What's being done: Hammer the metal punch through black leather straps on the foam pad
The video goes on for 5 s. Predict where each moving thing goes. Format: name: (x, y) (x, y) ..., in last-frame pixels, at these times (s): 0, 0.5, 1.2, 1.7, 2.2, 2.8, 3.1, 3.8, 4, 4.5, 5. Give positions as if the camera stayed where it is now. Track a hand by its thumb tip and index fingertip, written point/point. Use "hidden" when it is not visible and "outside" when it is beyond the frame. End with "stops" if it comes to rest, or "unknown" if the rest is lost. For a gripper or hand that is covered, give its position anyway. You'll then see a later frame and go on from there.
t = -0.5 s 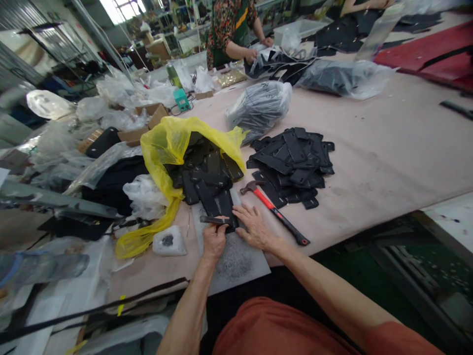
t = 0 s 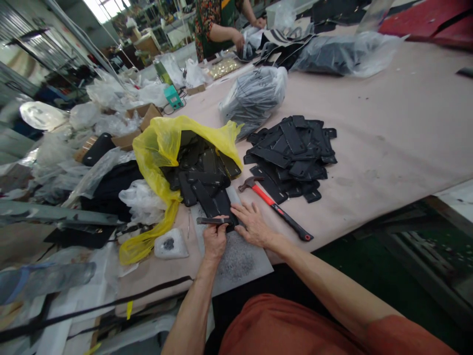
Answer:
claw hammer with red and black handle: (274, 205) (274, 205) (274, 205) (272, 203) (303, 146) (272, 212) stops
metal punch: (213, 221) (216, 223) (216, 220) (226, 217) (229, 215) (232, 218) (230, 216) (219, 221) (206, 216) (206, 222) (206, 224)
black leather strap: (224, 207) (225, 206) (224, 207) (224, 206) (224, 206) (224, 206) (224, 206) (224, 205) (225, 208) (226, 209) (233, 197)
left hand: (224, 222)/(227, 219) (226, 223)/(228, 219) (226, 222)/(229, 218) (229, 223)/(232, 218) (229, 224)/(231, 221) (229, 224)/(232, 222) (229, 224)/(232, 222) (226, 223)/(229, 217) (220, 219)/(223, 216) (219, 224)/(222, 221) (215, 228)/(217, 225)
right hand: (238, 227)/(230, 209) (238, 227)/(231, 209) (239, 228)/(231, 209) (272, 211)/(271, 205) (284, 185)/(281, 194) (268, 223)/(283, 228) (276, 218)/(286, 223) (240, 225)/(232, 212) (239, 226)/(231, 214) (235, 217)/(231, 203) (234, 213)/(236, 201)

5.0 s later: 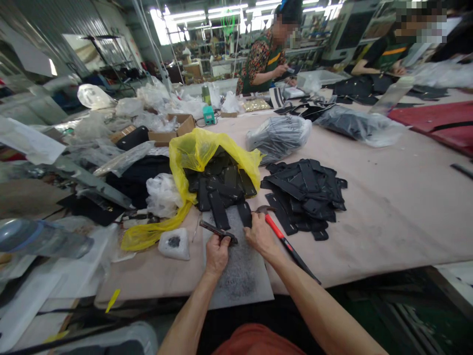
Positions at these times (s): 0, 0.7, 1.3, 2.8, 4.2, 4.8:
metal punch: (218, 231) (218, 232) (219, 232) (221, 219) (233, 221) (238, 221)
black leather strap: (220, 211) (220, 211) (216, 212) (242, 253) (245, 252) (245, 255)
left hand: (227, 237)/(228, 235) (226, 238)/(228, 234) (227, 237)/(229, 232) (231, 226)/(231, 224) (239, 224)/(242, 223) (240, 227)/(243, 224)
right hand: (246, 228)/(250, 218) (227, 212)/(231, 211) (221, 215)/(216, 213) (247, 247)/(243, 232) (250, 248)/(246, 238) (283, 244)/(283, 242)

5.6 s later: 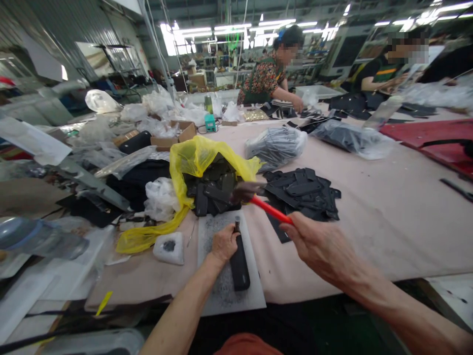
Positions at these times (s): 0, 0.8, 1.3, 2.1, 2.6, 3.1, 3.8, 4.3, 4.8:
claw hammer with red and black handle: (285, 219) (285, 235) (277, 250) stops
metal punch: (237, 225) (234, 226) (230, 227) (212, 229) (214, 230) (222, 232) (225, 232) (228, 232) (229, 232)
black leather strap: (239, 262) (239, 262) (238, 263) (237, 259) (234, 228) (234, 226) stops
left hand: (235, 234)/(238, 232) (234, 233)/(236, 233) (233, 230)/(235, 229) (222, 232)/(224, 231) (223, 235)/(225, 233) (232, 237)/(235, 234) (234, 236)/(235, 233) stops
right hand: (282, 233)/(291, 241) (285, 237)/(287, 248) (240, 259)/(238, 244) (234, 292)/(233, 251) (230, 254)/(232, 227) (241, 248)/(243, 234) (242, 247)/(243, 235) (243, 246)/(243, 235) (246, 246)/(246, 234)

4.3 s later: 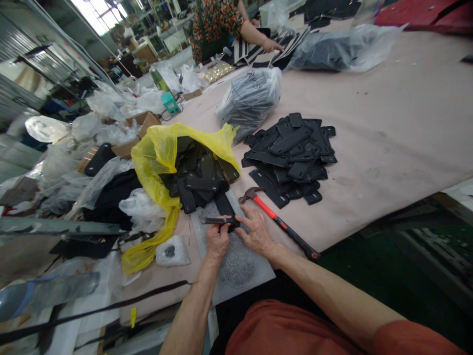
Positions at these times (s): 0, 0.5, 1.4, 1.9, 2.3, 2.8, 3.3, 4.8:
claw hammer with red and black handle: (276, 218) (276, 218) (279, 185) (270, 186) (290, 164) (271, 211) (275, 219) (275, 219)
metal punch: (219, 221) (220, 221) (224, 215) (225, 212) (226, 212) (225, 219) (209, 218) (214, 226)
right hand: (238, 229)/(235, 218) (241, 228)/(237, 217) (273, 197)/(279, 209) (257, 217)/(267, 222) (258, 204)/(266, 212) (269, 214)/(269, 215) (237, 227)/(231, 220) (238, 219)/(237, 222)

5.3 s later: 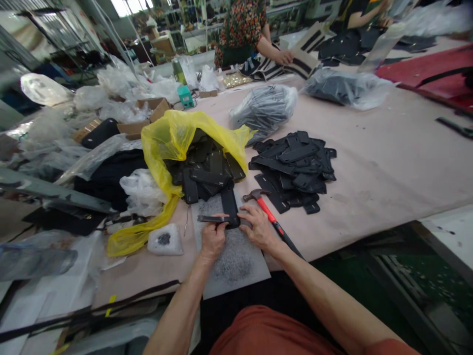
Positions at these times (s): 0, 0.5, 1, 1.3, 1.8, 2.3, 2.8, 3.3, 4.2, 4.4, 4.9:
claw hammer with red and black handle: (274, 221) (274, 221) (274, 221) (274, 221) (274, 221) (276, 223) (279, 214) (283, 210) (276, 227) (272, 219) (281, 236)
metal punch: (214, 219) (218, 224) (220, 221) (219, 221) (225, 215) (229, 215) (229, 215) (232, 213) (224, 213) (221, 212) (209, 222)
right hand: (243, 227)/(237, 216) (244, 226)/(238, 214) (244, 226)/(239, 214) (245, 225)/(238, 214) (248, 225)/(242, 214) (268, 219)/(269, 216) (272, 217)/(278, 221) (273, 216)/(276, 220) (272, 224)/(273, 225) (258, 220)/(254, 217) (231, 218)/(237, 210)

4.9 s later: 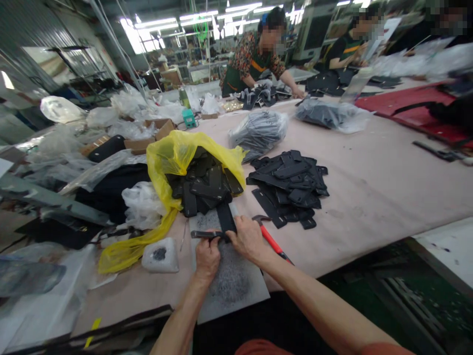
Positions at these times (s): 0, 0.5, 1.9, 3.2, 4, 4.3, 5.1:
metal punch: (208, 235) (199, 234) (197, 231) (215, 224) (216, 227) (221, 224) (226, 223)
black leather strap: (226, 219) (236, 225) hidden hidden hidden hidden hidden
black leather strap: hidden hidden (239, 236) (233, 252) (234, 249) (234, 248) (237, 258)
left hand: (215, 235)/(218, 232) (209, 234)/(210, 231) (207, 233)/(207, 230) (221, 227)/(224, 226) (225, 228)/(227, 226) stops
right hand: (230, 231)/(236, 223) (244, 226)/(244, 227) (225, 212)/(228, 209) (227, 276)/(227, 246) (228, 273)/(229, 244) (227, 273)/(229, 244) (271, 250)/(274, 253)

